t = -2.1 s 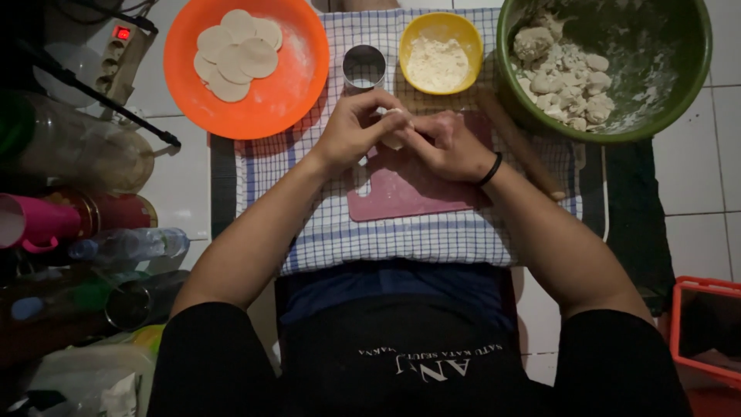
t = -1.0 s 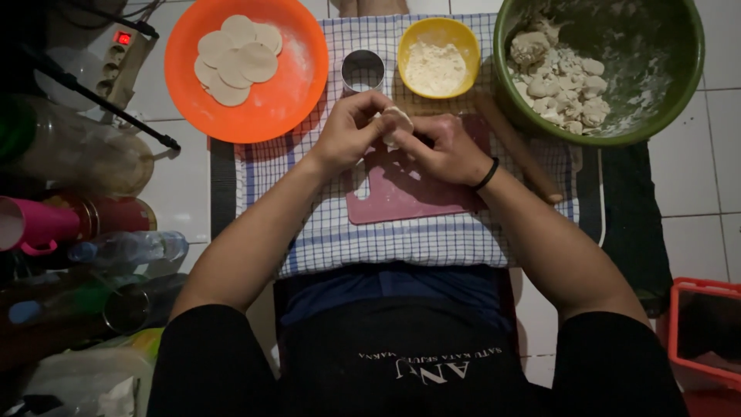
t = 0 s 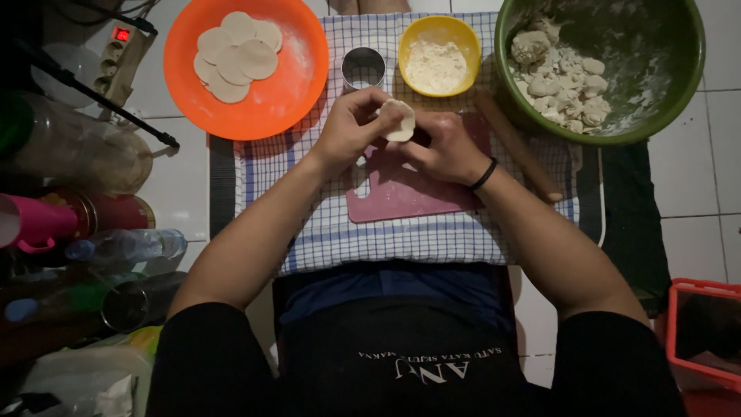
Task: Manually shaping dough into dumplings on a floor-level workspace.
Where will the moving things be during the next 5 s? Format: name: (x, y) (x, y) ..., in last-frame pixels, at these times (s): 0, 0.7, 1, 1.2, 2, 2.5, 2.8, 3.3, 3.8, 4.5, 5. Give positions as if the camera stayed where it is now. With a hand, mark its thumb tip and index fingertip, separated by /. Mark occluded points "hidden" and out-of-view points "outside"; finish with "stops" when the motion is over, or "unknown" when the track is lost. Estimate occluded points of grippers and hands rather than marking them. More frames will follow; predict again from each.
small piece of dough: (398, 120) (406, 125) (406, 118) (408, 117) (402, 121) (401, 115) (400, 119) (398, 121) (399, 133) (397, 138) (384, 136)
left hand: (403, 108)/(401, 108) (406, 139)/(408, 126) (398, 115)/(405, 120) (399, 109)/(406, 122) (401, 106)/(390, 143) (396, 99)/(391, 128) (402, 107)/(391, 130) (353, 69)/(374, 116) (363, 74)/(382, 117) (372, 81)/(385, 121) (389, 232)/(427, 249)
right hand: (391, 147)/(406, 141) (402, 126)/(422, 152) (404, 121)/(420, 151) (404, 120)/(426, 149) (403, 118)/(417, 149) (393, 129)/(394, 107) (388, 134)/(396, 95) (403, 112)/(383, 109) (389, 135)/(377, 127) (390, 141)/(377, 139) (377, 165)/(365, 127)

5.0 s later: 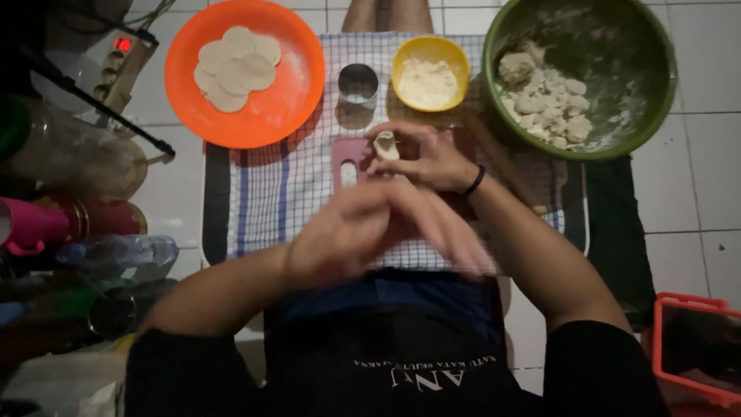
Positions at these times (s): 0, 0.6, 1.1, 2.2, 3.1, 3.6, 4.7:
small piece of dough: (387, 146) (396, 141) (390, 154) (394, 150) (396, 167) (397, 150) (403, 152)
left hand: (397, 232)/(432, 249) (449, 228)/(490, 186) (364, 112)/(382, 119) (371, 97)/(390, 118) (375, 98)/(395, 117) (364, 88)/(395, 117) (369, 95)/(402, 126)
right hand: (379, 173)/(368, 136) (394, 151)/(379, 131) (389, 154)/(372, 151) (389, 160)/(371, 138) (388, 184)/(379, 164) (387, 156)/(372, 153) (386, 155)/(372, 153)

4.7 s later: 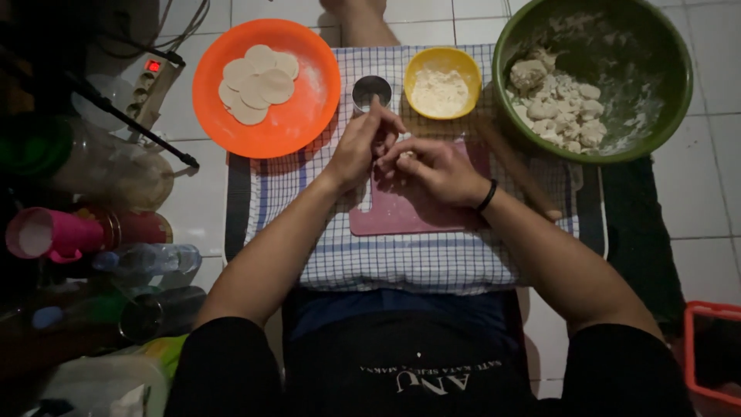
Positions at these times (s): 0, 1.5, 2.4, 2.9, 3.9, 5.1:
small piece of dough: (406, 159) hidden (394, 155) (394, 156) hidden (390, 163)
right hand: (389, 162)/(375, 160) (395, 157)/(425, 192) (390, 158)/(412, 184) (385, 172)/(374, 144) (388, 164)/(374, 170) (380, 180)/(369, 151)

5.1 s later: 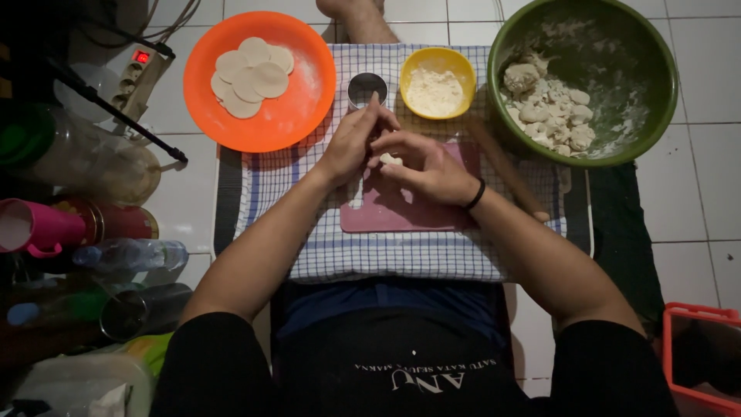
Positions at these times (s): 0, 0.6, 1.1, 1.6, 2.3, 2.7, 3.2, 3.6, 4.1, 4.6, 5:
right hand: (380, 176)/(369, 148) (385, 167)/(366, 152) (385, 160)/(369, 166) (391, 152)/(396, 180) (382, 170)/(384, 188) (383, 163)/(397, 191) (383, 176)/(371, 165) (382, 181)/(368, 159) (392, 165)/(381, 178) (396, 152)/(380, 163) (395, 164)/(380, 168)

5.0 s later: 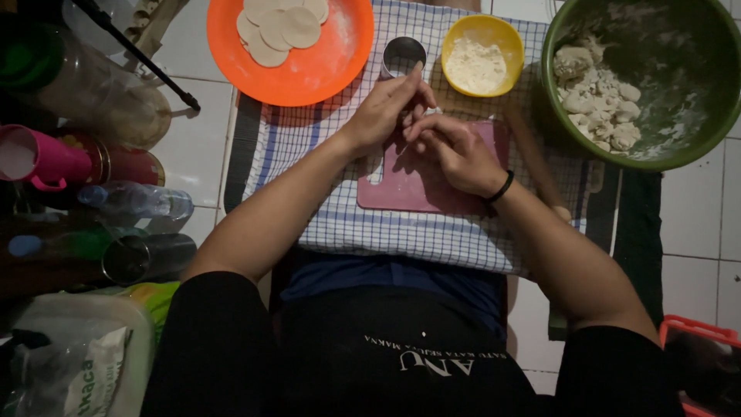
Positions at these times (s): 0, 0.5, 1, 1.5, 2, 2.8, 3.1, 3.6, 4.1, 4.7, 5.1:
small piece of dough: hidden hidden hidden (423, 137) (419, 138) (421, 140) (421, 140) (419, 134) (424, 144) (429, 157) (429, 143)
right hand: (426, 139)/(411, 141) (425, 134)/(438, 167) (411, 147)/(409, 143) (404, 149)/(399, 126) (402, 152)/(396, 116) (440, 155)/(410, 148) (410, 161)/(401, 142) (414, 142)/(400, 126) (414, 144)/(404, 147) (409, 158)/(416, 165) (415, 145)/(419, 158)

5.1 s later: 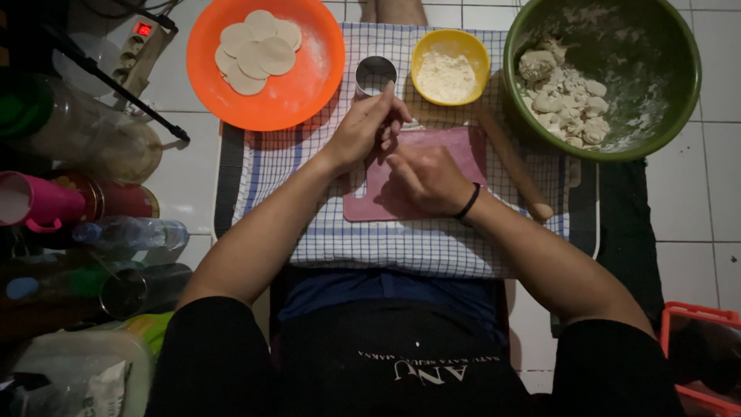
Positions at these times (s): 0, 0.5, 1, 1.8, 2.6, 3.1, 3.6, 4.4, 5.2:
small piece of dough: (404, 155) (401, 137) hidden hidden hidden hidden hidden hidden hidden
large green mixing bowl: (601, 73) (601, 73) (601, 73) (633, 51) (601, 49) stops
left hand: (386, 88)/(407, 120) (387, 88)/(419, 114) (425, 120)/(429, 130) (430, 149)/(422, 161) (402, 103)/(430, 111) (384, 123)/(423, 96) (407, 117)/(412, 103) (425, 154)/(438, 111) (425, 158)/(438, 127)
right hand: (391, 158)/(397, 170) (386, 145)/(393, 112) (412, 156)/(425, 128) (491, 116)/(559, 121) (432, 155)/(440, 140) (394, 157)/(393, 161) (410, 156)/(399, 154) (474, 149)/(465, 145) (472, 147)/(461, 144)

